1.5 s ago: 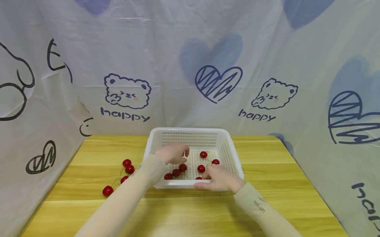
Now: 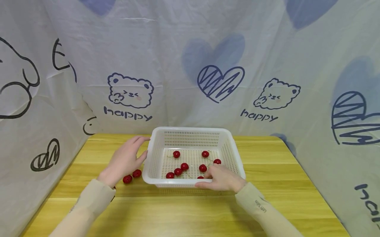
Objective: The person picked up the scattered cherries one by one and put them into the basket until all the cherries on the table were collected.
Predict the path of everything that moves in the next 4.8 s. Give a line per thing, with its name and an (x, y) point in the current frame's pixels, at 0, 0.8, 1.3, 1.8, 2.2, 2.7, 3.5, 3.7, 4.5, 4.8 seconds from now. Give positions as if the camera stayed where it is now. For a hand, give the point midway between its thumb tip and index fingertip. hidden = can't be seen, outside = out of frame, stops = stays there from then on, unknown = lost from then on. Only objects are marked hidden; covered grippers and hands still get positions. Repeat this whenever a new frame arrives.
red cherry: (111, 189) (111, 189) (111, 189) (113, 190) (115, 193) (118, 195) (118, 194) (117, 190) (126, 168) (133, 159)
left hand: (150, 144) (127, 165) (125, 175) (124, 182) (126, 187) (126, 191) (122, 193) (122, 190) (131, 169) (138, 161)

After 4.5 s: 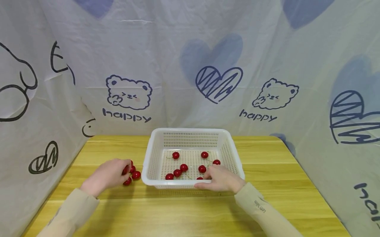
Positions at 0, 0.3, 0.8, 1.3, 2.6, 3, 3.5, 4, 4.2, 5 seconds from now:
red cherry: (125, 170) (132, 160) (146, 151) (162, 144) (182, 141) (181, 144) (180, 148) (178, 151) (179, 154) (176, 155)
left hand: (130, 171) (137, 162) (151, 153) (165, 146) (184, 143) (182, 146) (178, 151) (175, 153) (175, 153) (175, 144)

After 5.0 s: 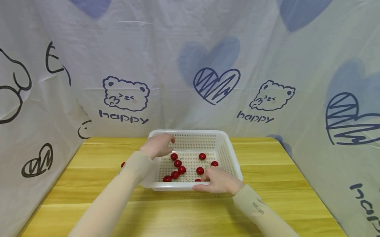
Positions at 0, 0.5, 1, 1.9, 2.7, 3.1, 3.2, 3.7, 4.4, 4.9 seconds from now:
left hand: (173, 145) (165, 138) (151, 136) (132, 154) (129, 166) (127, 169) (126, 170) (126, 171) (124, 170) (123, 166)

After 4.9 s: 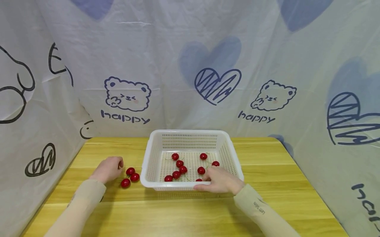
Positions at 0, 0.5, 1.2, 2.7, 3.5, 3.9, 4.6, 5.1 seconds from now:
red cherry: (119, 165) (123, 162) (136, 153) (172, 146) (179, 153) (187, 154) (188, 155) (184, 161)
left hand: (125, 166) (127, 161) (140, 153) (174, 145) (183, 151) (188, 152) stops

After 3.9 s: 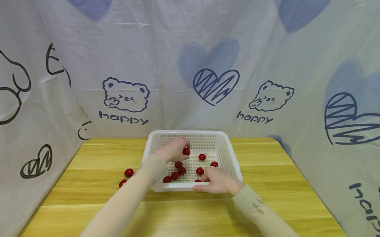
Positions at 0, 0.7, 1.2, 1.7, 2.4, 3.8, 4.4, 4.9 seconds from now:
left hand: (187, 153) (188, 153) (188, 153) (185, 147) (168, 138) (139, 168) (136, 178) (135, 179)

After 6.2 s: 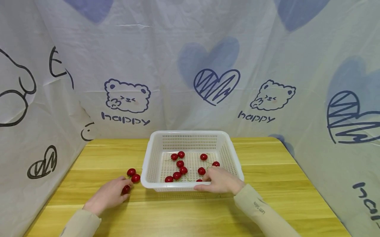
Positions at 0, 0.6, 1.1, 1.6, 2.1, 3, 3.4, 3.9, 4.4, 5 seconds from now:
red cherry: (126, 190) (125, 191) (124, 189) (124, 186) (123, 178) (137, 155) (147, 149) (161, 148) (173, 149) (184, 157)
left hand: (133, 187) (132, 190) (131, 189) (132, 183) (130, 176) (144, 153) (153, 148) (166, 147) (178, 149) (186, 157)

